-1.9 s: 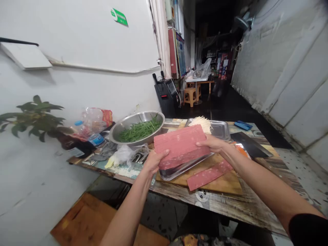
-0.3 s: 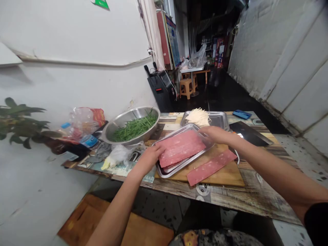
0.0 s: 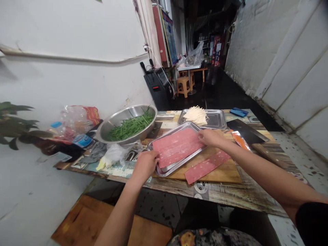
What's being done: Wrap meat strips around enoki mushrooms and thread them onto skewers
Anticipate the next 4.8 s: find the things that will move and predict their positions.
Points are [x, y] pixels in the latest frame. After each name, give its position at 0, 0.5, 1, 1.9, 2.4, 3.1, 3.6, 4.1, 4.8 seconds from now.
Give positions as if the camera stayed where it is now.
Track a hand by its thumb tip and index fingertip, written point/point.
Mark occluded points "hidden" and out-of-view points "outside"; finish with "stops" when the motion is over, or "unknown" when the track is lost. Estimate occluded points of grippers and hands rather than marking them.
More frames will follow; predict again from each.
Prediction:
left hand: [157, 158]/[159, 158] [160, 160]/[161, 156] [160, 160]/[162, 156] [160, 159]/[162, 156] [160, 160]/[163, 159] [162, 162]/[161, 161] [163, 166]/[160, 161] stops

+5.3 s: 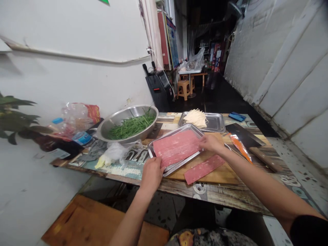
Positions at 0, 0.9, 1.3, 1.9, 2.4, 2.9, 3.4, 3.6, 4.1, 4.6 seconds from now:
left hand: [163, 167]/[161, 163] [163, 166]/[162, 164] [163, 167]/[162, 163] [160, 162]/[159, 157] [160, 160]/[161, 153] [162, 161]/[161, 153] [150, 135]/[157, 138] [156, 136]/[161, 138] [157, 137]/[162, 139] [158, 143]/[159, 142]
right hand: [201, 146]/[199, 144] [201, 144]/[199, 145] [202, 145]/[200, 146] [195, 140]/[196, 142] [193, 140]/[194, 142] [187, 139]/[187, 139] [193, 132]/[190, 132] [195, 131]/[193, 131] [196, 130]/[196, 130] [261, 162]/[261, 156]

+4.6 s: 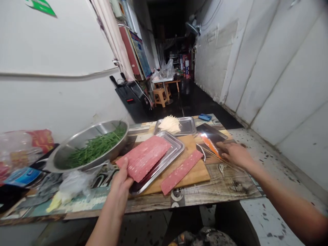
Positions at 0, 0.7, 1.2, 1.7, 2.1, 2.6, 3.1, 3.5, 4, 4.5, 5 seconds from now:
cleaver with wooden handle: [215, 136] [216, 134] [241, 130] [225, 150] [212, 165] [211, 167] stops
pink meat strip: [182, 172] [182, 172] [191, 161] [187, 167] [187, 167] [188, 166] [186, 167] [187, 166] [182, 172] stops
left hand: [130, 159]/[131, 157] [165, 182]/[164, 171] [192, 173]/[193, 164] [187, 176]/[188, 168] [185, 178]/[188, 170] [183, 179]/[185, 171] [180, 184]/[185, 176] [182, 183]/[185, 173] [172, 188]/[174, 176] [170, 189]/[173, 180] [170, 190]/[174, 181]
right hand: [224, 154]/[225, 148] [230, 148]/[228, 141] [247, 160]/[248, 157] unknown

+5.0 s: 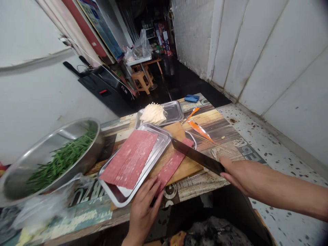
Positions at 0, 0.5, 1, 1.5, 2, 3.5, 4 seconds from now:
cleaver with wooden handle: [200, 158] [194, 183] [187, 182] [188, 182] [189, 182] [211, 124] [213, 125]
left hand: [160, 192]/[162, 182] [159, 195]/[161, 186] [158, 194]/[160, 185] [159, 194]/[161, 185] [159, 195]/[162, 185] [156, 189]/[157, 181] [151, 189]/[158, 179]
right hand: [222, 172]/[225, 173] [223, 198]/[226, 204] [216, 199]/[218, 204] unknown

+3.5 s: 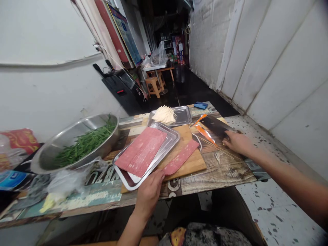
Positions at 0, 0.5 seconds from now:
right hand: [225, 140]/[226, 134] [180, 168]/[176, 162]

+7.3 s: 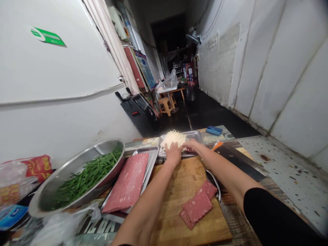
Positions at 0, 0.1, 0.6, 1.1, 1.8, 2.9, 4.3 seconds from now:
pink meat strip: [198, 204] [198, 204] [198, 204] [198, 204] [198, 204] [193, 201] [167, 213]
small bunch of enoki mushrooms: hidden hidden [186, 142] [187, 139] [205, 172] [213, 184] outside
left hand: [178, 151]/[183, 147] [179, 151]/[183, 147] [181, 148]/[183, 147] [186, 145]/[188, 148] [202, 175]/[201, 175] [186, 204]/[188, 201] outside

